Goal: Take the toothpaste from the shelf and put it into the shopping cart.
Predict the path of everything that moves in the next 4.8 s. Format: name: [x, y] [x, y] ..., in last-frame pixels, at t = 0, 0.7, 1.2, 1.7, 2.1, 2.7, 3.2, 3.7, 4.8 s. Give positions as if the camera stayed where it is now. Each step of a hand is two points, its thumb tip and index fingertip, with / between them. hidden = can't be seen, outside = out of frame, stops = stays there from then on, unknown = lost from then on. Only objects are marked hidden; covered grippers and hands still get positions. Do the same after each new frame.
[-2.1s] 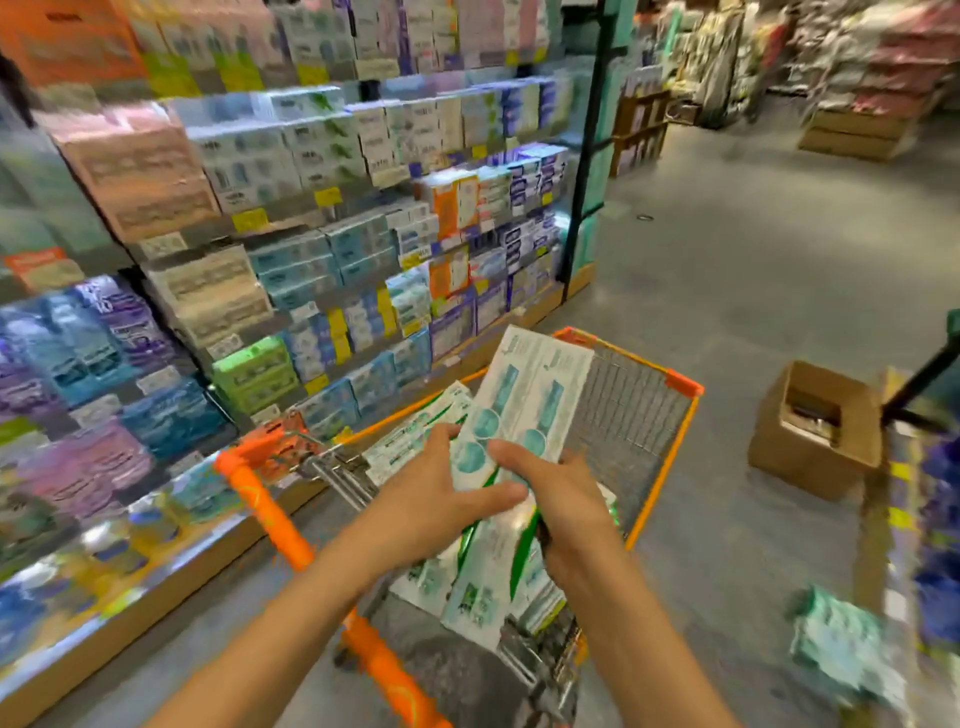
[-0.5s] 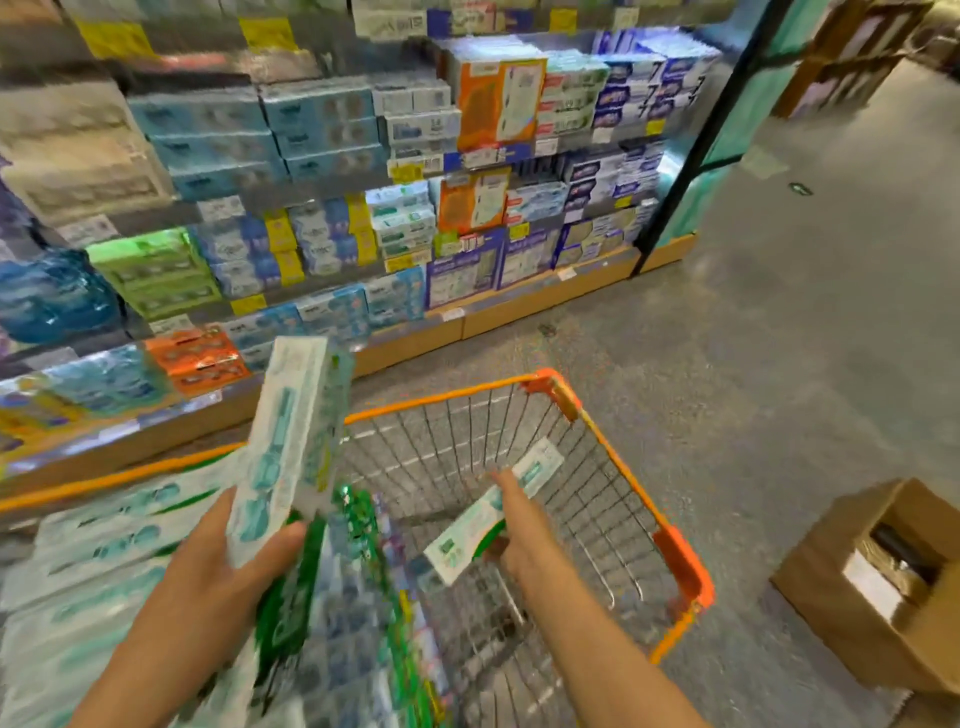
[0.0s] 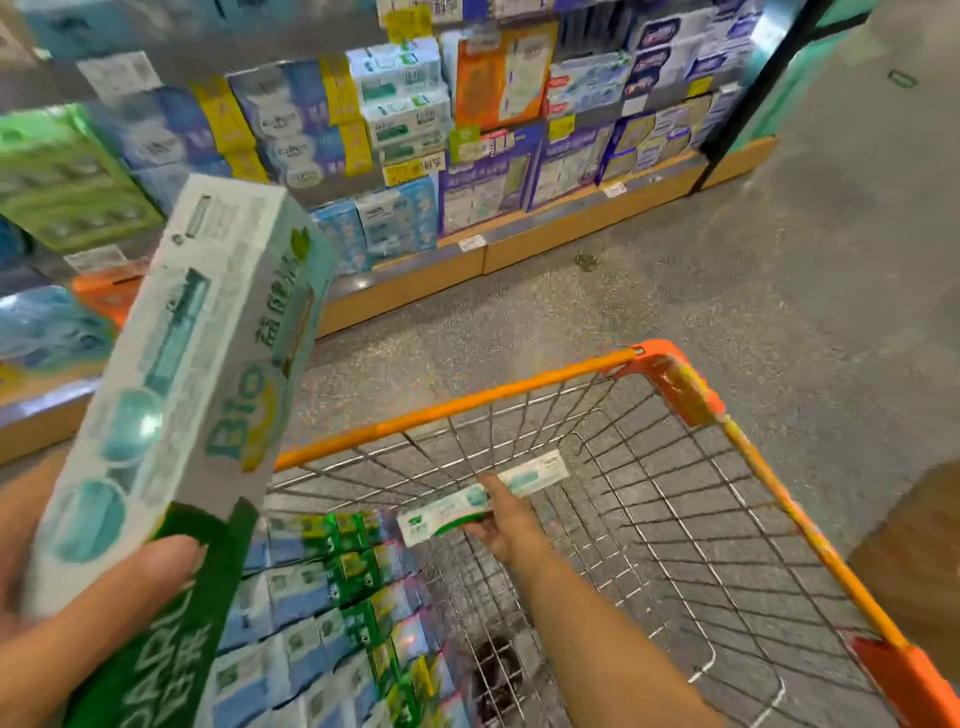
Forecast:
white toothpaste box: [279, 671] [516, 414] [508, 524] [491, 516] stops
right hand: [469, 479]/[470, 493] [472, 440]/[479, 417] [514, 517]/[516, 514] [501, 535]/[502, 527] outside unknown

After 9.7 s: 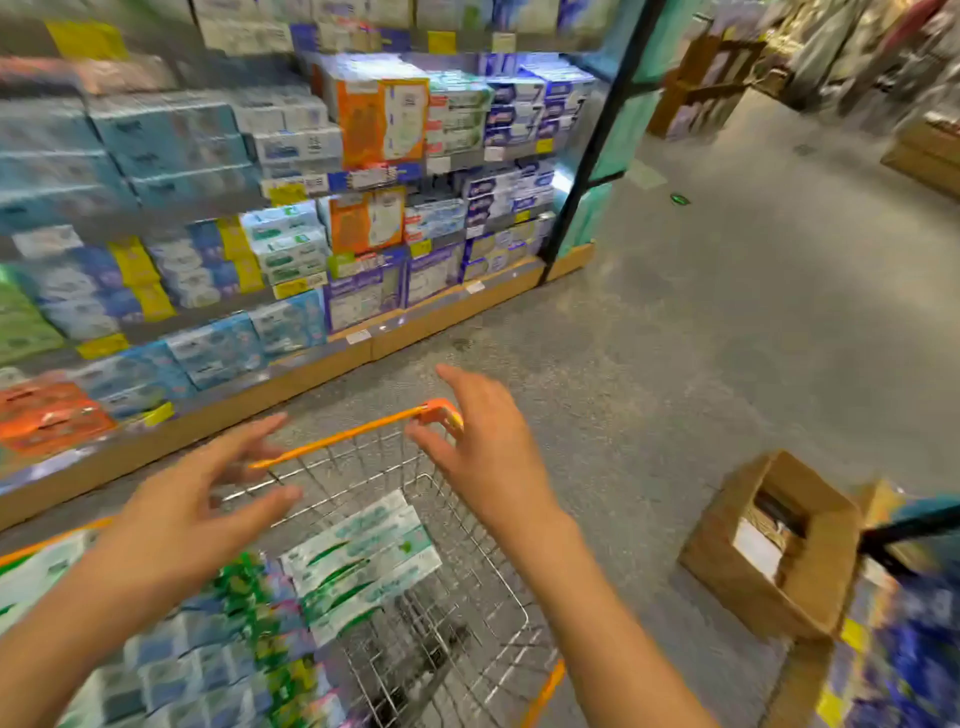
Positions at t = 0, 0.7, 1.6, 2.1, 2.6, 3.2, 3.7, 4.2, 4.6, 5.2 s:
white toothpaste box: hidden hidden hidden outside outside outside outside outside [493, 402] [367, 524]
green mint toothpaste box: hidden outside outside outside outside outside outside outside [426, 377] [331, 493]
left hand: [304, 502]/[294, 411] outside outside outside outside outside outside outside [514, 555]/[361, 349] [381, 509]/[356, 462]
right hand: [401, 422]/[435, 367] outside outside outside outside outside outside outside [443, 429]/[421, 382] [347, 497]/[350, 481]

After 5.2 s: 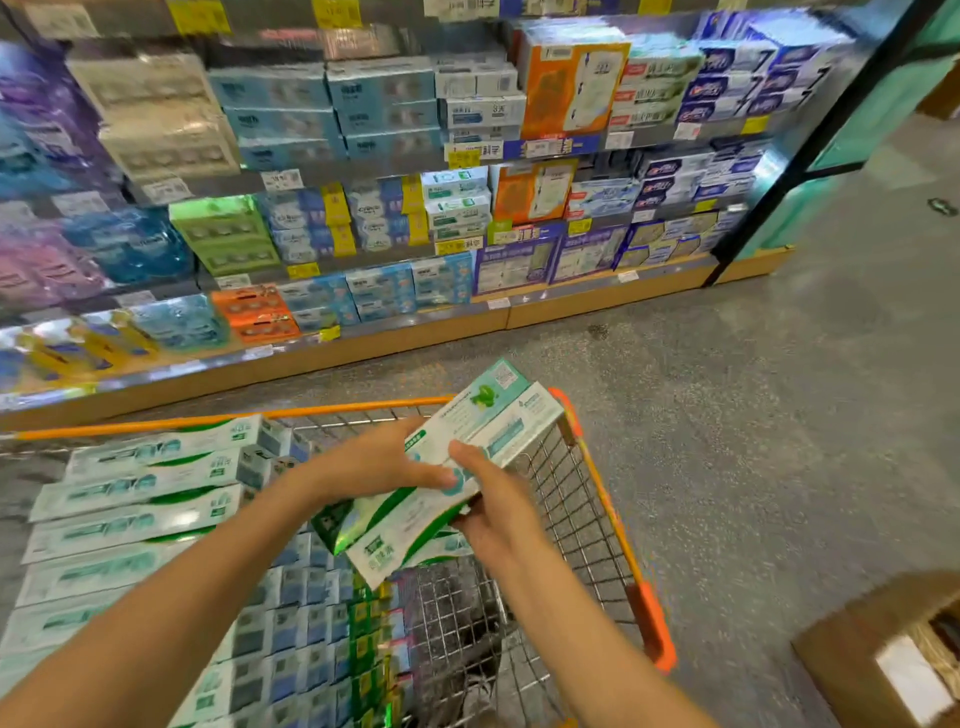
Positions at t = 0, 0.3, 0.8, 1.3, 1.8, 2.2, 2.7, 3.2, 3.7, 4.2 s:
white toothpaste box: [454, 483] [466, 467] [451, 476] [445, 481] [445, 481] [445, 481] [445, 481] [445, 481] hidden hidden
green mint toothpaste box: [430, 447] [400, 404] [382, 387] [400, 406] [464, 482] [454, 507] [451, 507] [451, 507] hidden hidden
left hand: [466, 477]/[457, 426] [425, 410]/[411, 370] [402, 390]/[392, 344] [419, 409]/[417, 367] [437, 433]/[446, 393] [379, 434]/[388, 392] [370, 432]/[377, 389] [563, 580]/[605, 518] outside outside
right hand: [441, 456]/[449, 442] [456, 445]/[456, 454] [442, 459]/[443, 467] [408, 453]/[405, 445] [459, 475]/[453, 485] [443, 502]/[442, 513] [432, 481]/[434, 489] [648, 574]/[664, 528] unknown

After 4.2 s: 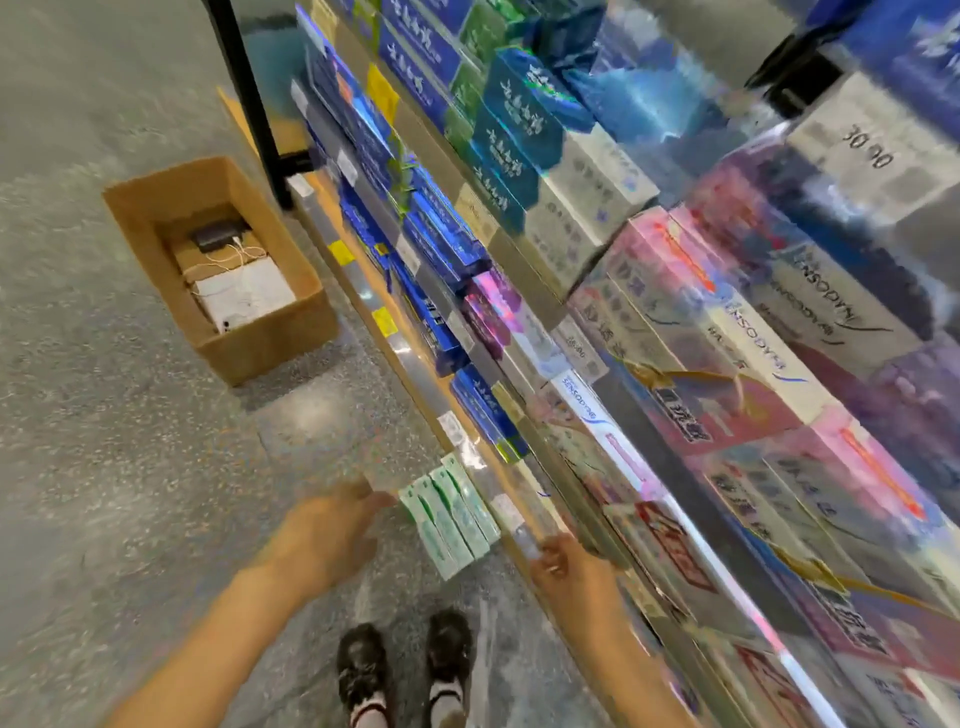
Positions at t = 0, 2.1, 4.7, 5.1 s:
white toothpaste box: [456, 512] outside hidden outside
white toothpaste box: [473, 500] outside hidden hidden
right hand: [531, 560]/[534, 556] outside unknown

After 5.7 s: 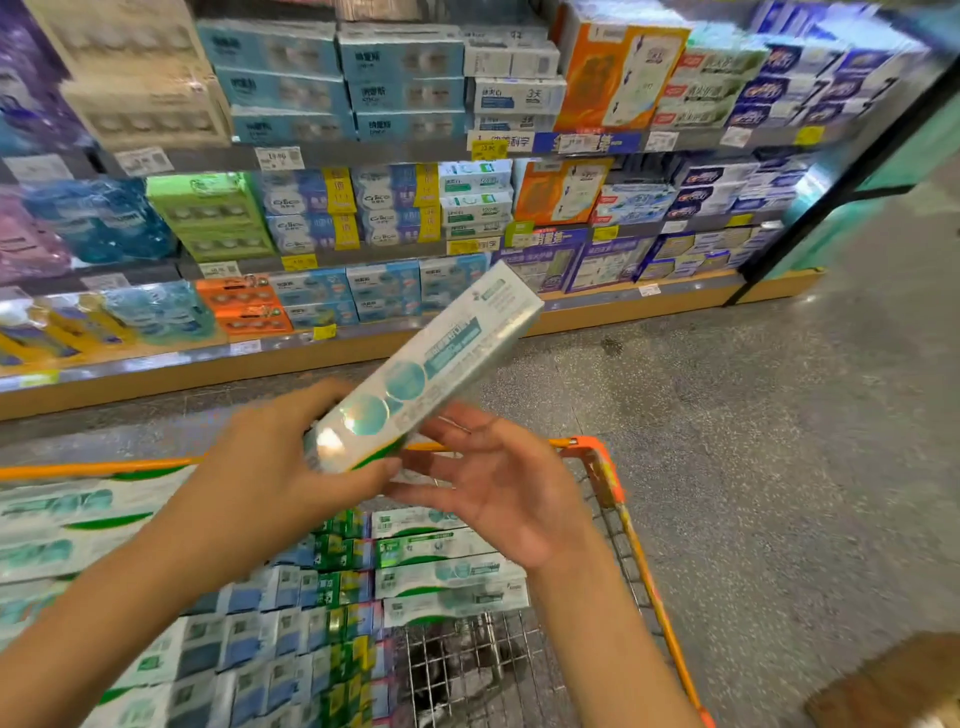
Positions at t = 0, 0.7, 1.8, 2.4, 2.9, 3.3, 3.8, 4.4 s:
white toothpaste box: [382, 405] [478, 598] outside hidden hidden hidden hidden hidden
left hand: [408, 471]/[391, 410] [421, 437]/[432, 401] [414, 507]/[437, 463] unknown
right hand: [444, 426]/[406, 396] [476, 592]/[477, 596] [502, 508]/[530, 480] unknown

